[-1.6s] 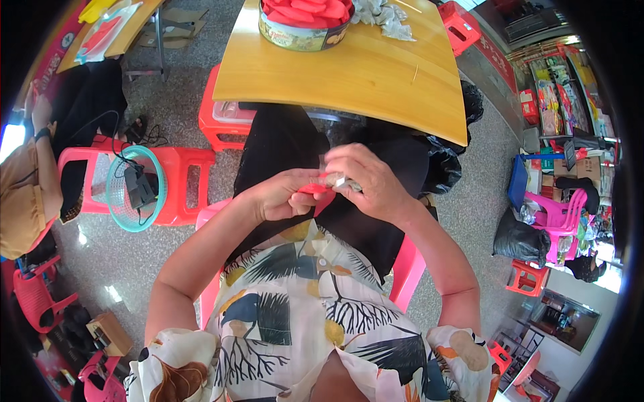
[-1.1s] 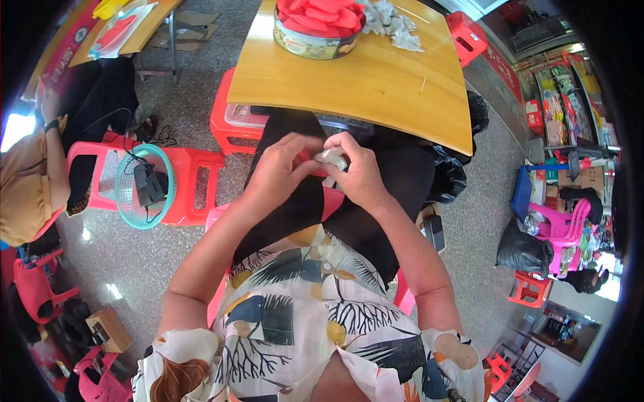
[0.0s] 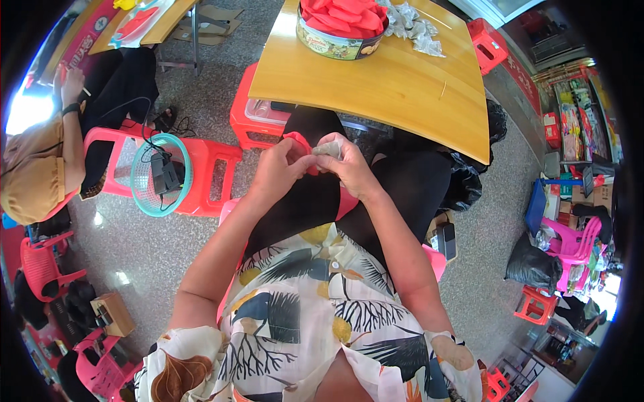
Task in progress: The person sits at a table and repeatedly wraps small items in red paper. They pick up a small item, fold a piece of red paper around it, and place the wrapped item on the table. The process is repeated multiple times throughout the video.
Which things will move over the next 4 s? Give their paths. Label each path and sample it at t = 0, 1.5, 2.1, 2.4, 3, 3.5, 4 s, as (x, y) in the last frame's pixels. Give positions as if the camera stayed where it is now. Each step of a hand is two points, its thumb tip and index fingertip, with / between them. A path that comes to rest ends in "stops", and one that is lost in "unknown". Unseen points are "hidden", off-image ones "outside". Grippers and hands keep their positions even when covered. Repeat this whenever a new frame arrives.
red paper pouch: (300, 147) (336, 137) (345, 143) (351, 145) (358, 148) stops
small grey sachet: (328, 151) (343, 160) (356, 161) (360, 160) (358, 165) (368, 170) (373, 165)
left hand: (311, 157)/(302, 158) (334, 151)/(333, 157) (345, 155)/(347, 158) (348, 154)/(349, 155) (344, 156)/(346, 155) (354, 158)/(353, 156) (357, 159)/(355, 159)
right hand: (317, 157)/(319, 149) (340, 165)/(346, 158) (347, 165)/(353, 147) (356, 157)/(366, 141) (362, 157)/(372, 149) (363, 167)/(364, 154) (364, 161)/(367, 150)

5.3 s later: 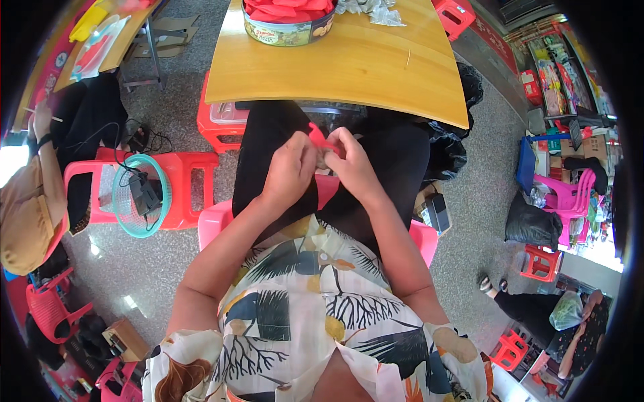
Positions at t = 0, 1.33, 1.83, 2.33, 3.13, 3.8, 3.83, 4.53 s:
red paper pouch: (322, 141) (325, 152) (336, 156) (342, 156) (353, 120) (333, 84) (342, 85) (322, 126)
small grey sachet: (323, 157) (323, 154) (329, 156) (340, 150) hidden hidden hidden hidden
left hand: (313, 148)/(308, 152) (313, 151)/(312, 157) (322, 171)/(321, 159) (335, 175)/(330, 157) (282, 115)/(291, 106) (273, 127)/(277, 120) (275, 127)/(278, 119) (317, 132)/(314, 119)
right hand: (327, 150)/(331, 143) (328, 161)/(333, 140) (334, 167)/(340, 146) (346, 162)/(351, 145) (365, 104)/(365, 99) (346, 75)/(350, 72) (344, 78)/(351, 74) (336, 126)/(340, 113)

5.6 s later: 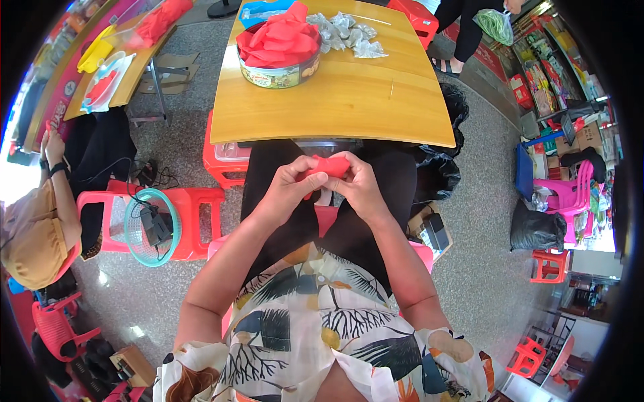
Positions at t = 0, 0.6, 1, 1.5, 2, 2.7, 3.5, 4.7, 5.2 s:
red paper pouch: (330, 167) (331, 167) (328, 171) (325, 155) (319, 159) (323, 100) (338, 169) hidden hidden
left hand: (322, 176)/(329, 168) (315, 163)/(319, 165) (327, 176)/(323, 169) (309, 164)/(306, 148) (297, 146)/(299, 149) (255, 144)/(260, 147) (329, 178)/(327, 167) (317, 173)/(321, 169) (312, 178)/(317, 171)
right hand: (321, 178)/(325, 162) (338, 157)/(339, 155) (331, 168)/(334, 164) (332, 151)/(332, 144) (321, 166)/(322, 155) (330, 100)/(329, 103) (340, 174)/(342, 170) (462, 128)/(459, 135) (369, 63)/(374, 52)

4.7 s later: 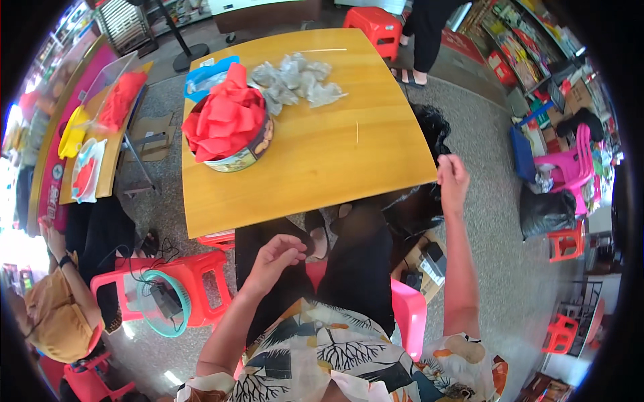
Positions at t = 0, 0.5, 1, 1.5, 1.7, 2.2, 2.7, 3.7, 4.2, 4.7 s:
small grey sachet: (325, 94) (325, 95) (277, 188) (285, 166) (297, 172) (291, 170) (290, 188) (295, 192) (295, 195) (322, 167)
left hand: (294, 250)/(298, 243) (287, 261)/(291, 253) (273, 247)/(268, 220) (282, 177)/(276, 160) (289, 178)/(287, 166) (265, 167)/(270, 166) (267, 192)/(271, 192) (293, 204)/(290, 192) (291, 205)/(289, 192) (208, 122)/(199, 107)
right hand: (443, 158)/(440, 166) (330, 105)/(333, 90) (291, 200)/(285, 187) (298, 166)/(299, 163) (303, 172)/(305, 167) (310, 164)/(312, 165) (317, 182)/(318, 184) (302, 196)/(298, 181) (303, 201)/(304, 187) (321, 170)/(321, 174)

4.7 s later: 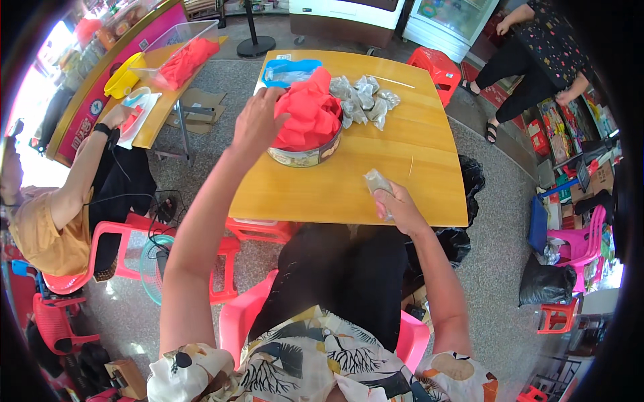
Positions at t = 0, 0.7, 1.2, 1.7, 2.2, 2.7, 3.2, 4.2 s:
small grey sachet: (379, 188) (398, 177) (391, 202) (374, 196) (374, 204) (366, 213) (367, 219) (358, 237)
red paper pouch: hidden (302, 131) (326, 201) (346, 215) stops
left hand: (286, 112)/(282, 95) (295, 133)/(297, 137) (311, 203)/(303, 204) (328, 229)/(324, 223) (338, 226)/(338, 213) (337, 216)/(333, 208) (344, 219)/(339, 208) (338, 219)/(336, 222)
right hand: (375, 190)/(373, 194) (401, 172)/(393, 177) (395, 201)/(379, 191) (369, 198)/(361, 192) (366, 207)/(364, 192) (355, 219)/(357, 208) (354, 223)/(356, 210) (359, 236)/(350, 231)

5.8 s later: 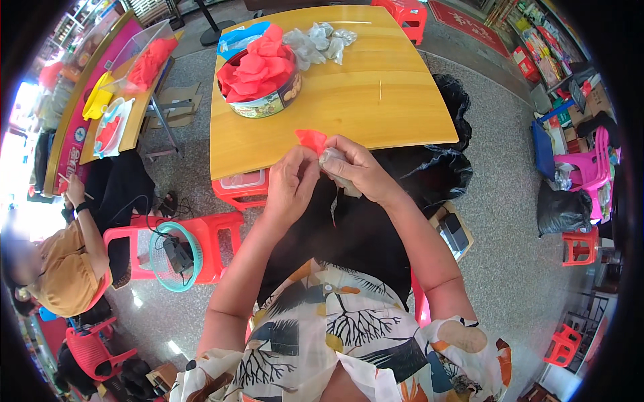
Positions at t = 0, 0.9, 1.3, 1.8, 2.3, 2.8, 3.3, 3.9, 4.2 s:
small grey sachet: (340, 170) (340, 188) (350, 205) (357, 225) (349, 212) (345, 198) (332, 193) (332, 211) (317, 206)
red paper pouch: (313, 143) (318, 157) (326, 180) (333, 204) (329, 205) (320, 193) (322, 194) (312, 213) (297, 202)
left hand: (314, 164)/(311, 164) (310, 173)/(311, 173) (318, 183)/(324, 180) (329, 206)/(335, 206) (336, 214)/(340, 217) (322, 187)/(333, 182) (316, 178)/(335, 177) (326, 217)/(326, 192) (315, 208)/(319, 198)
right hand: (326, 164)/(321, 157) (322, 163)/(318, 163) (336, 177)/(323, 195) (342, 208)/(340, 220) (334, 203)/(334, 203) (334, 190)/(336, 193) (323, 189)/(322, 179) (331, 196)/(326, 183) (330, 225)/(317, 183)

